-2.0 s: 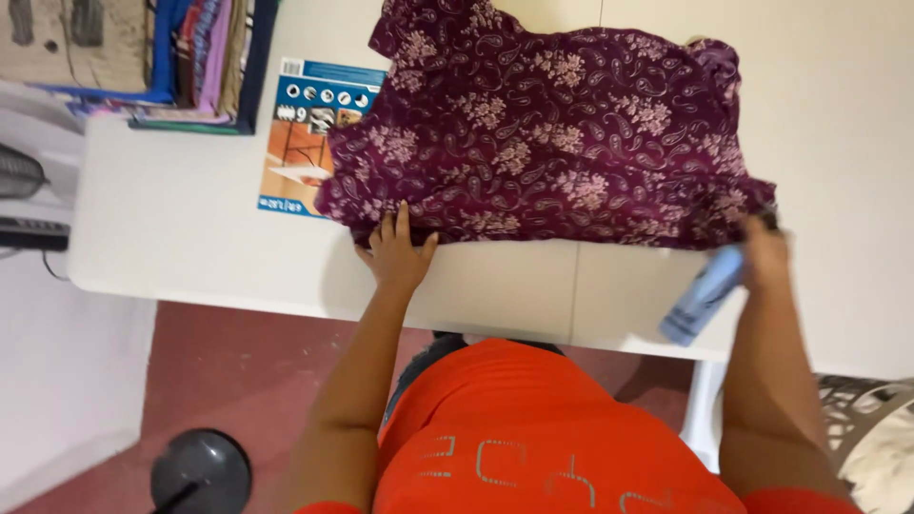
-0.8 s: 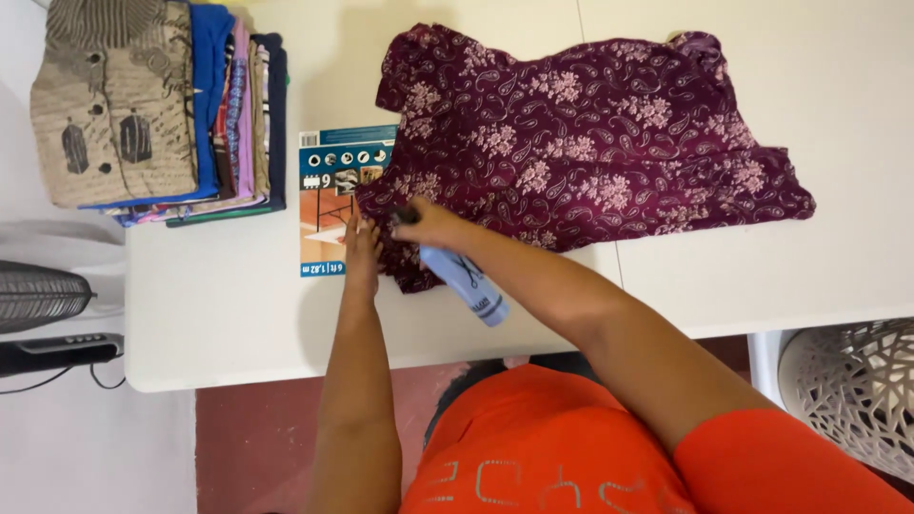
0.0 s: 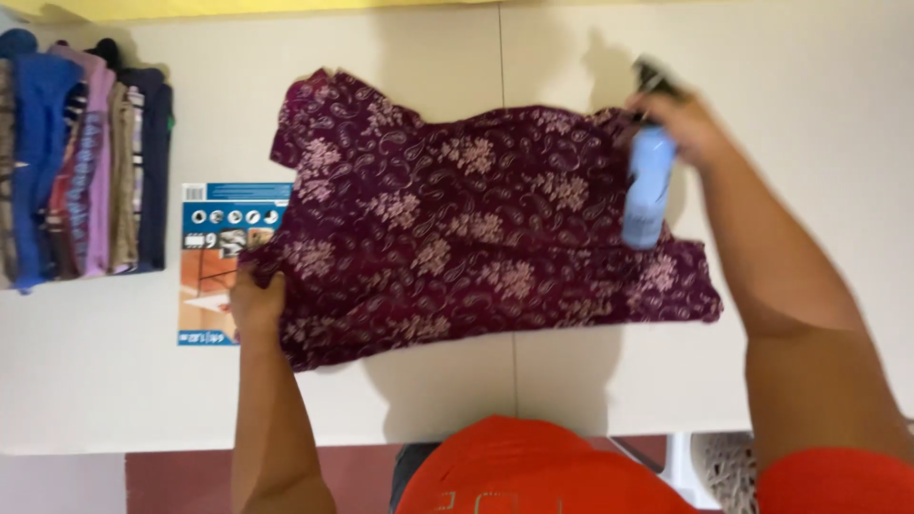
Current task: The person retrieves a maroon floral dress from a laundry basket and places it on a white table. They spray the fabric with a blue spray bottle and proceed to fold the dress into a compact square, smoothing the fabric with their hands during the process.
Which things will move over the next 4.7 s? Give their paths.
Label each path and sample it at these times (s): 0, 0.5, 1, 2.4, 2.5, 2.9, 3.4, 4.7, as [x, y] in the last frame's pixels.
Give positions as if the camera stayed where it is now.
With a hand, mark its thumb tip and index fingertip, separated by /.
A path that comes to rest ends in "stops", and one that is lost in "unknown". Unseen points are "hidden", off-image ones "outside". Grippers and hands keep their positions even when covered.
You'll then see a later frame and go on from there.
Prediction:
maroon floral dress: [478, 226] [478, 194] [478, 194] [474, 191] [476, 187] [482, 185] [486, 210] [506, 240]
blue spray bottle: [650, 164] outside outside outside outside outside outside hidden
left hand: [280, 275]/[261, 268] [365, 173]/[348, 154] [442, 139]/[440, 115] [577, 114]/[589, 87] [574, 112]/[583, 91] [569, 110]/[578, 91] [486, 111]/[488, 77] [306, 234]/[304, 216]
right hand: [633, 100]/[643, 72] outside outside [639, 119]/[639, 104] [656, 99]/[657, 88] [661, 113]/[669, 103] [696, 135]/[701, 123] [725, 178]/[724, 177]

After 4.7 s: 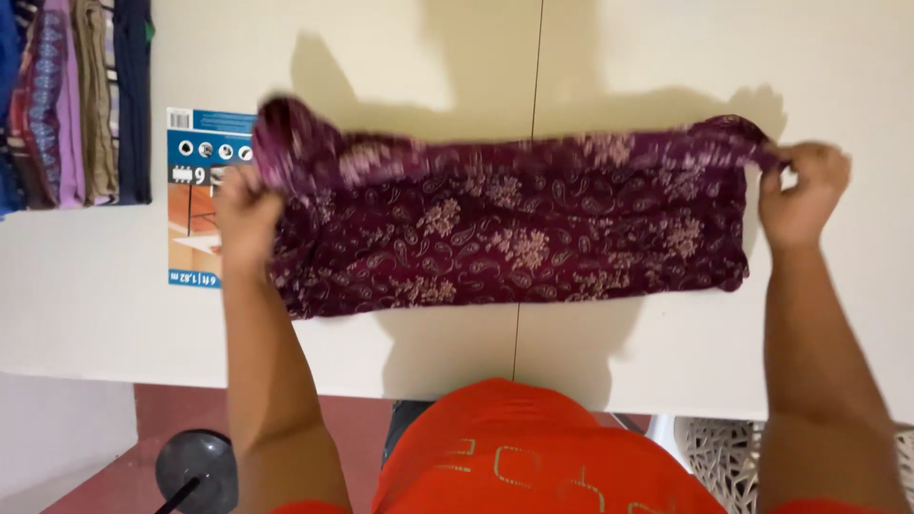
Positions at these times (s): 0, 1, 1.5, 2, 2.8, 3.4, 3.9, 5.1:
maroon floral dress: [507, 214] [502, 228] [496, 224] [489, 221] [501, 221] [538, 200] [492, 193] [463, 213]
left hand: [281, 197]/[276, 177] [311, 292]/[331, 284] [404, 212]/[386, 178] [389, 194]/[368, 163] [308, 167]/[293, 137] [292, 222]/[282, 190] [333, 246]/[344, 222] [373, 283]/[377, 249]
right hand: [767, 159]/[767, 160] [735, 231]/[724, 218] [519, 197]/[522, 162] [699, 162]/[699, 132] [755, 145]/[764, 131] [395, 297]/[379, 256] [349, 310]/[347, 304] [418, 259]/[430, 251]

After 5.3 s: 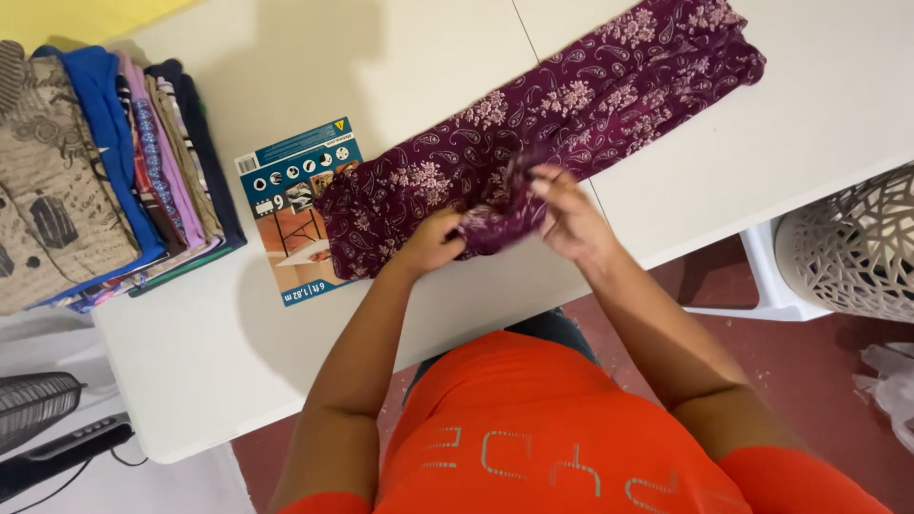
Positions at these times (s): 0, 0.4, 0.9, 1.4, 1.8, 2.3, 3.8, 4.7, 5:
maroon floral dress: [540, 143] [553, 139] [550, 127] [564, 113] [568, 110] [560, 129] [538, 148] [546, 141] [546, 141]
left hand: [464, 245]/[471, 234] [471, 249]/[479, 233] [473, 205]/[464, 175] [472, 199]/[449, 155] [432, 199]/[442, 173] [410, 177]/[409, 164] [509, 222]/[511, 199] [497, 215]/[477, 184] [497, 219]/[478, 185]
right hand: [526, 180]/[523, 163] [538, 213]/[528, 186] [626, 55]/[635, 43] [655, 27]/[673, 2] [705, 12]/outside [680, 39]/[679, 26] [714, 84]/[720, 56] outside outside

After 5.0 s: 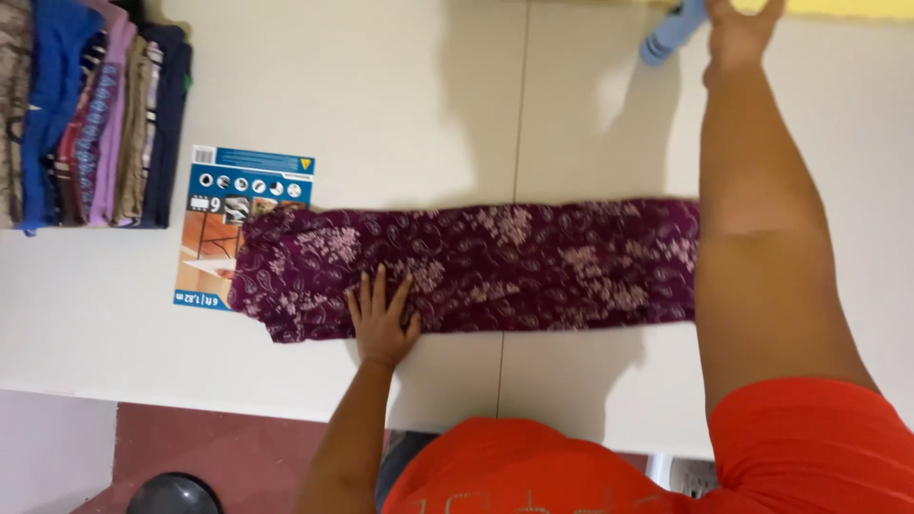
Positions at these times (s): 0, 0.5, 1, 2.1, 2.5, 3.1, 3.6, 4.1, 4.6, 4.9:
maroon floral dress: [471, 268] [471, 268] [471, 268] [471, 268] [471, 268] [471, 268] [471, 268] [471, 268] [471, 268] [468, 293]
blue spray bottle: [677, 29] [680, 68] [568, 379] [428, 343] [377, 405] [621, 367] [820, 228] [814, 164] [829, 183] [829, 183]
left hand: [416, 313]/[408, 276] [415, 314]/[408, 277] [407, 301]/[396, 266] [345, 337]/[312, 285] [315, 306]/[305, 279] [455, 287]/[457, 259] [515, 304]/[496, 262] [505, 312]/[488, 268] [559, 312]/[572, 262] [597, 319]/[597, 267]
right hand: [711, 2]/outside [706, 52]/[744, 21] [555, 316]/[554, 316] [424, 285]/[428, 277] [304, 389]/[324, 354] [627, 294]/[623, 298] [841, 176]/[863, 153] [822, 113]/[869, 94] [713, 234]/[746, 236] [643, 266]/[671, 262]

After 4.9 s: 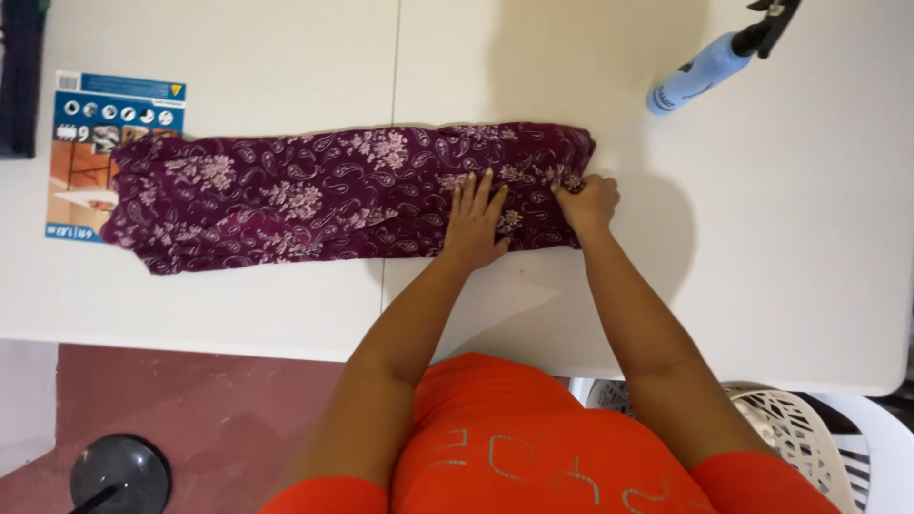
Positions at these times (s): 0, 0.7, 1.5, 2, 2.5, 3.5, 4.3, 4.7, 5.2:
maroon floral dress: [354, 197] [263, 223] [254, 220] [239, 220] [234, 228] [248, 243] stops
blue spray bottle: [711, 66] [711, 66] [711, 66] [711, 66] [711, 66] [649, 150] [451, 270] [331, 268] [381, 312]
left hand: [504, 243]/[504, 187] [370, 172]/[397, 174] [380, 209]/[372, 164] [417, 246]/[396, 220] [388, 234]/[392, 211] [372, 252]/[374, 218] [278, 259]/[255, 223] [270, 258]/[254, 234] [309, 218]/[303, 192]
right hand: [553, 191]/[581, 189] [404, 226]/[408, 170] [419, 200]/[429, 163] [465, 205]/[456, 184] [437, 248]/[407, 210] [681, 103]/[697, 90] [425, 215]/[449, 205] [288, 225]/[316, 204] [331, 280]/[350, 234]

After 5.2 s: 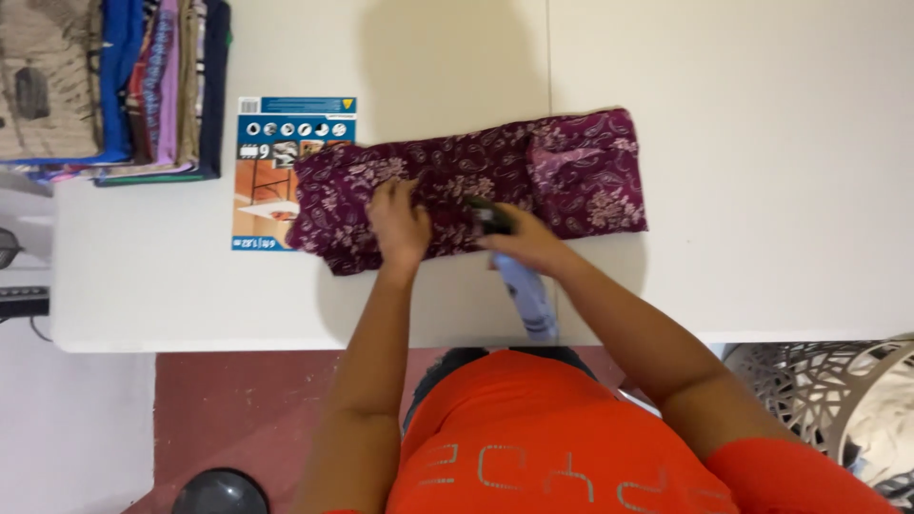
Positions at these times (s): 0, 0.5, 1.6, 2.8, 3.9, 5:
maroon floral dress: [471, 188] [471, 188] [438, 191] [357, 225] [341, 199] [377, 191]
blue spray bottle: [520, 278] [720, 85] [724, 57] stops
left hand: [420, 209]/[415, 184] [550, 208]/[559, 187] [598, 256]/[604, 226] [361, 253]/[360, 229] [395, 213]/[358, 162] [431, 292]/[411, 248]
right hand: [475, 250]/[480, 209] [731, 60]/[756, 22] [608, 155]/[629, 151] [374, 166]/[366, 151] [426, 188]/[441, 141] [505, 170]/[489, 128]

